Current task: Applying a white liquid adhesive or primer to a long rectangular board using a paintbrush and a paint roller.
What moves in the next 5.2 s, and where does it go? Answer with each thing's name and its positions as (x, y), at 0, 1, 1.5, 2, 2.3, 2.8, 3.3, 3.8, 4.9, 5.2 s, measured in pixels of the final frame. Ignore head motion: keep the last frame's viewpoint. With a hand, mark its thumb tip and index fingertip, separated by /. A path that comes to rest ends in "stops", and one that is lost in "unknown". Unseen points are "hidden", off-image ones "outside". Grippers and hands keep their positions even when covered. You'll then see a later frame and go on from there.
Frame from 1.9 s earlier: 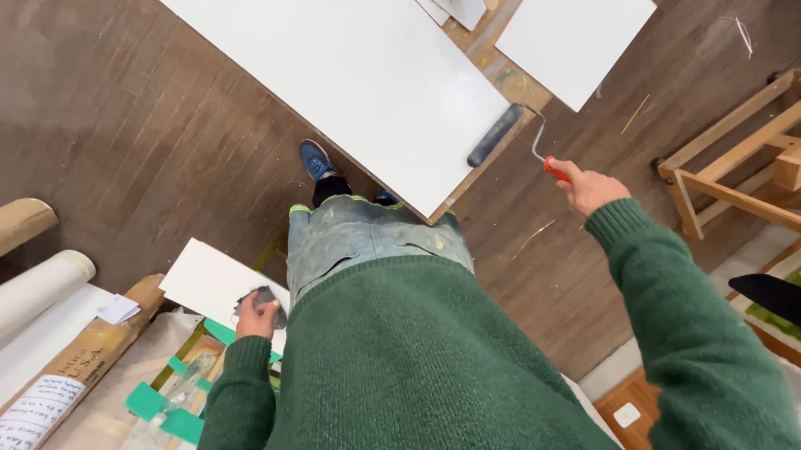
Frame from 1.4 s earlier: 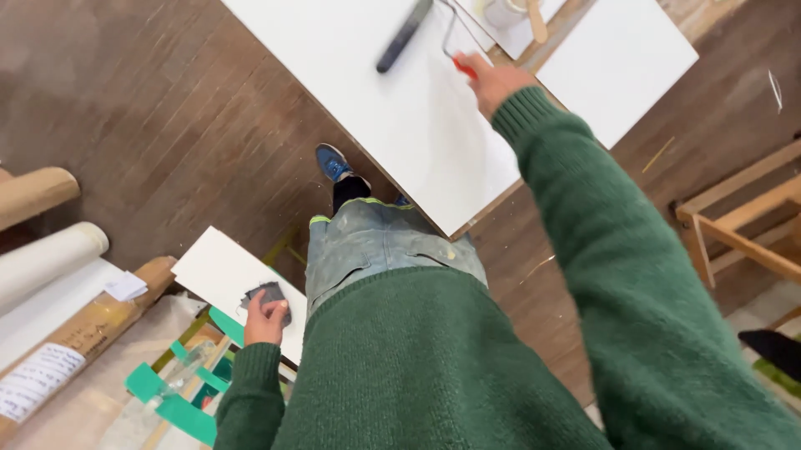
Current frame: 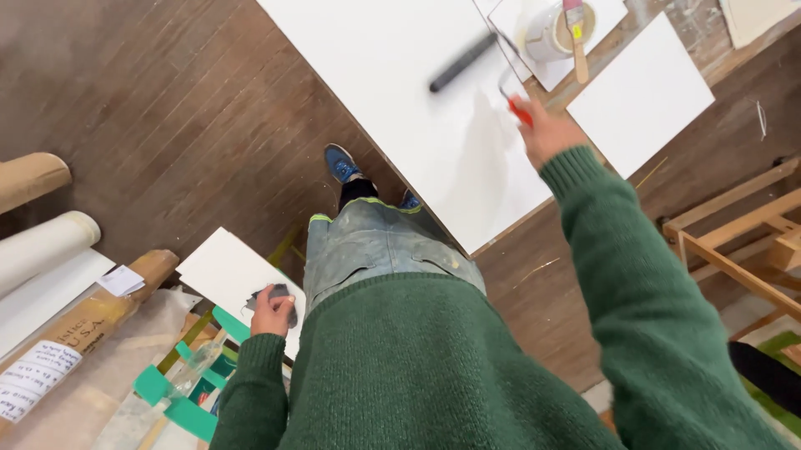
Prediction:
paint roller with orange handle: (508, 63) (591, 138) (698, 171) (651, 229) (567, 185) outside (508, 127) outside outside (396, 105)
long white board: (407, 81) (407, 81) (389, 35) (369, 38) outside stops
left hand: (291, 299)/(270, 287) (413, 236)/(404, 217) (561, 181)/(569, 135) (564, 172)/(573, 120) (417, 217)/(413, 193) (274, 312)/(254, 291) (271, 298)/(257, 283) (248, 294)/(232, 280) (187, 252)/(169, 241) (164, 250)/(145, 237)
right hand: (521, 125)/(524, 104) (599, 209)/(603, 184) (656, 259)/(681, 234) (625, 307)/(644, 282) (566, 247)/(572, 222) (448, 44)/(447, 9) (530, 195)/(523, 168) (425, 29)/(422, 3) (354, 32)/(353, 4) (409, 169)/(401, 142)

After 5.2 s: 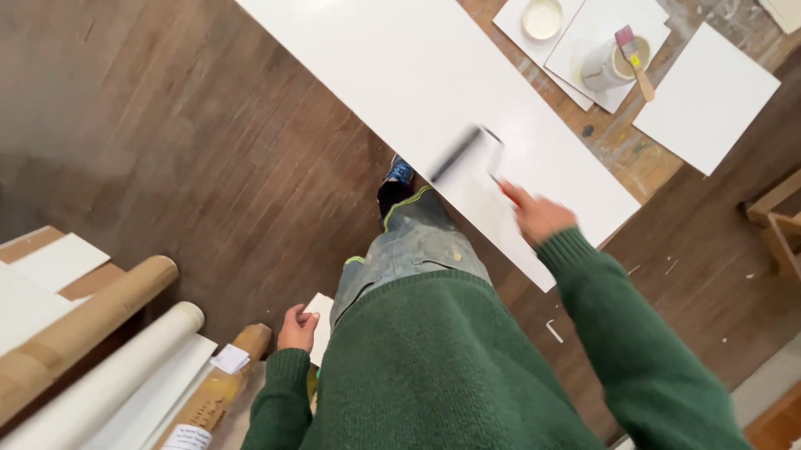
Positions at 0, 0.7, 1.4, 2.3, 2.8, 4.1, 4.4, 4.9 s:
paint roller with orange handle: (496, 155) (403, 60) (389, 121) (297, 42) (314, 55) (279, 45) (224, 35) (212, 42)
paintbrush with wooden handle: (635, 61) (635, 61) (635, 61) (635, 61) (635, 61) (535, 48) outside outside
open white jar: (612, 65) (612, 65) (612, 65) (612, 65) (612, 65) (528, 42) outside (470, 5)
small white panel: (607, 53) (607, 53) (607, 53) (607, 53) (534, 64) (508, 33) outside outside
left hand: (317, 315)/(300, 306) (277, 172)/(271, 154) (347, 180)/(344, 175) (303, 113)/(312, 119) (317, 122)/(325, 129) (282, 114)/(292, 119) (237, 110)/(249, 114) (223, 112)/(235, 117)
right hand: (519, 205)/(505, 184) (402, 117)/(401, 96) (351, 187)/(370, 160) (543, 122)/(562, 126) (549, 115)/(549, 117) (522, 89)/(530, 87) (489, 39)/(488, 37) (488, 45)/(489, 46)

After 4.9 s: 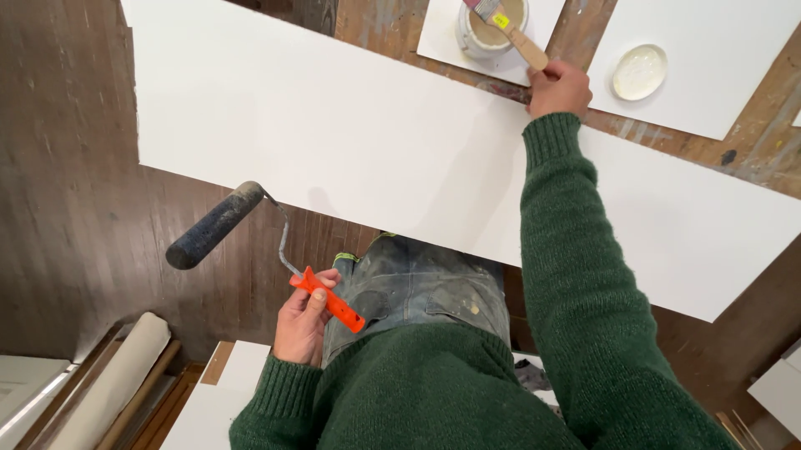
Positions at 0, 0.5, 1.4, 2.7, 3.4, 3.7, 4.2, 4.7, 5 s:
paint roller with orange handle: (284, 233) (298, 216) (307, 222) (313, 240) (306, 224) (301, 223) (300, 218) (310, 214) (314, 215)
paintbrush with wooden handle: (506, 25) (501, 24) (567, 5) (549, 164) (585, 37) (585, 32) (619, 58) (489, 181) (522, 160)
left hand: (318, 289)/(329, 284) (330, 275)/(342, 267) (336, 276)/(345, 268) (355, 294)/(359, 284) (340, 286)/(345, 278) (334, 283)/(339, 276) (329, 283)/(334, 275) (337, 282)/(343, 274) (339, 285)/(346, 276)
right hand: (538, 69)/(540, 67) (539, 46)/(537, 45) (615, 16)/(607, 7) (574, 156)/(568, 150) (626, 23)/(612, 40) (625, 18)/(618, 29) (637, 72)/(627, 81) (507, 181)/(503, 172) (539, 160)/(537, 150)

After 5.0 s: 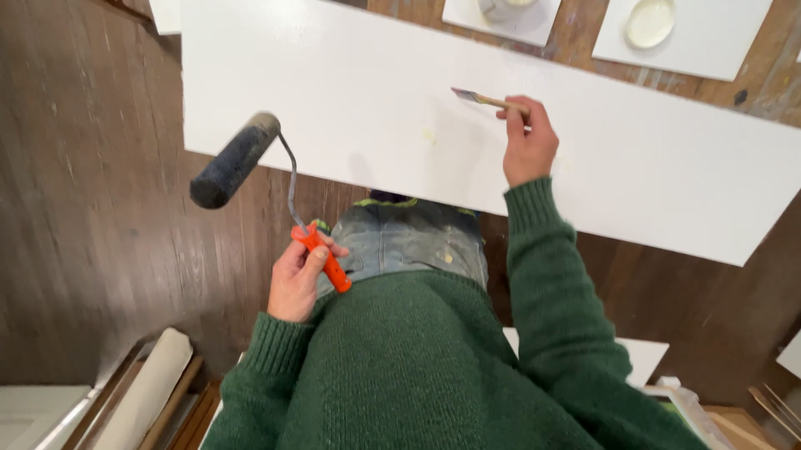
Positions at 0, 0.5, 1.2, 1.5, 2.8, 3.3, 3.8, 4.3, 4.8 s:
paint roller with orange handle: (292, 183) (292, 175) (295, 172) (288, 167) (285, 166) (290, 161) (286, 170) (284, 179) (279, 180)
paintbrush with wooden handle: (488, 101) (498, 94) (506, 84) (493, 87) hidden (423, 85) (424, 116) (575, 6) (559, 36)
right hand: (512, 110)/(510, 100) (528, 100)/(523, 89) (542, 96)/(539, 83) (525, 94)/(521, 83) outside/(592, 2) (446, 89)/(441, 80) (449, 121)/(446, 110) (611, 22)/(603, 16) (612, 55)/(598, 69)

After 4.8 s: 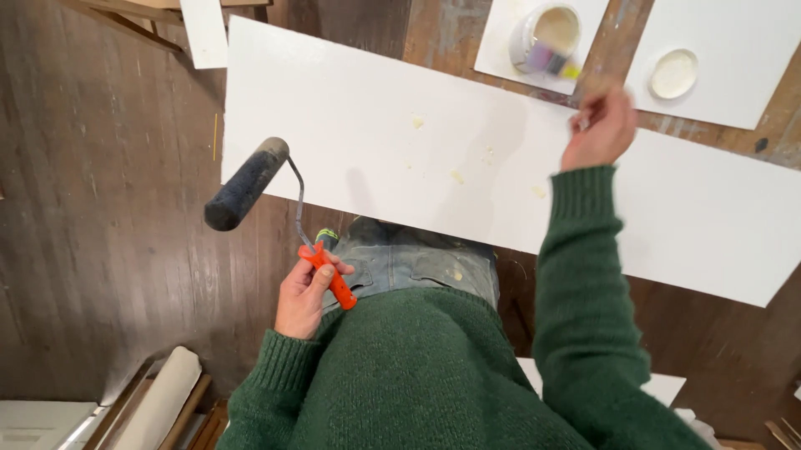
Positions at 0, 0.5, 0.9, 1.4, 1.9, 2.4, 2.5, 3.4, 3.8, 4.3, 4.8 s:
paint roller with orange handle: (300, 200) (289, 207) (287, 207) (298, 203) (349, 189) (468, 153) (502, 153) (444, 113) (551, 173) (561, 147) (629, 201)
paintbrush with wooden handle: (572, 72) (385, 136) (412, 100) (538, 81) (589, 41) outside stops
left hand: (328, 266)/(335, 260) (318, 270)/(325, 264) (315, 271)/(323, 264) (328, 267)/(335, 261) (374, 258)/(380, 252) (488, 230)/(488, 204) (490, 239)/(488, 206) (380, 330)/(382, 327) (384, 328)/(385, 326) (383, 331)/(383, 328) (380, 317)/(379, 314)
right hand: (618, 89)/(606, 102) (403, 142)/(399, 132) (427, 109)/(424, 97) (571, 97)/(564, 100) (633, 68)/(626, 82) (494, 238)/(480, 233) (533, 227)/(519, 227) (476, 155)/(478, 138) (588, 220)/(588, 201) (564, 200)/(572, 183) (662, 252)/(667, 234)

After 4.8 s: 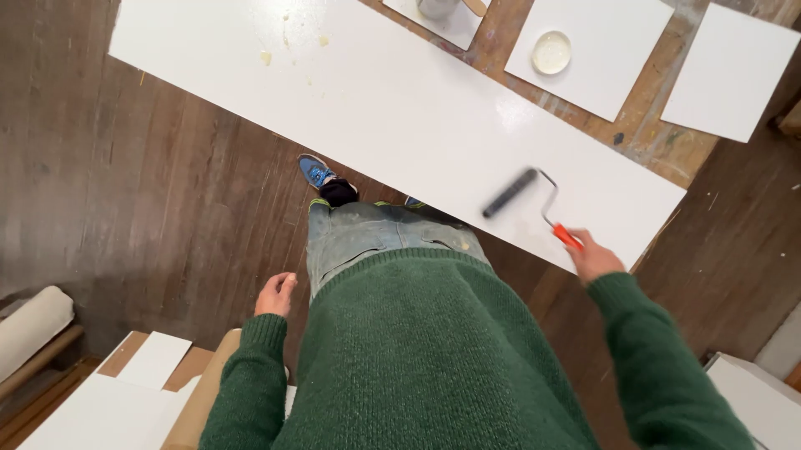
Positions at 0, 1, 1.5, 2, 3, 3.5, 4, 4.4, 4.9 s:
paint roller with orange handle: (549, 198) outside (425, 51) outside (497, 121) (286, 18) (397, 82) (571, 189) (456, 100)
left hand: (292, 275)/(291, 274) (258, 300)/(262, 301) (252, 286)/(254, 287) (245, 289)/(247, 292) (265, 264)/(262, 264) (265, 290)/(264, 294) (275, 268)/(271, 270) (322, 288)/(314, 288) (360, 320)/(354, 318)
right hand: (568, 245)/(573, 233) (306, 17)/(313, 8) (454, 97)/(460, 85) (400, 41)/(407, 27) (530, 164)/(532, 148) (326, 57)/(331, 49) (430, 125)/(434, 112) (600, 235)/(601, 221) (491, 147)/(494, 138)

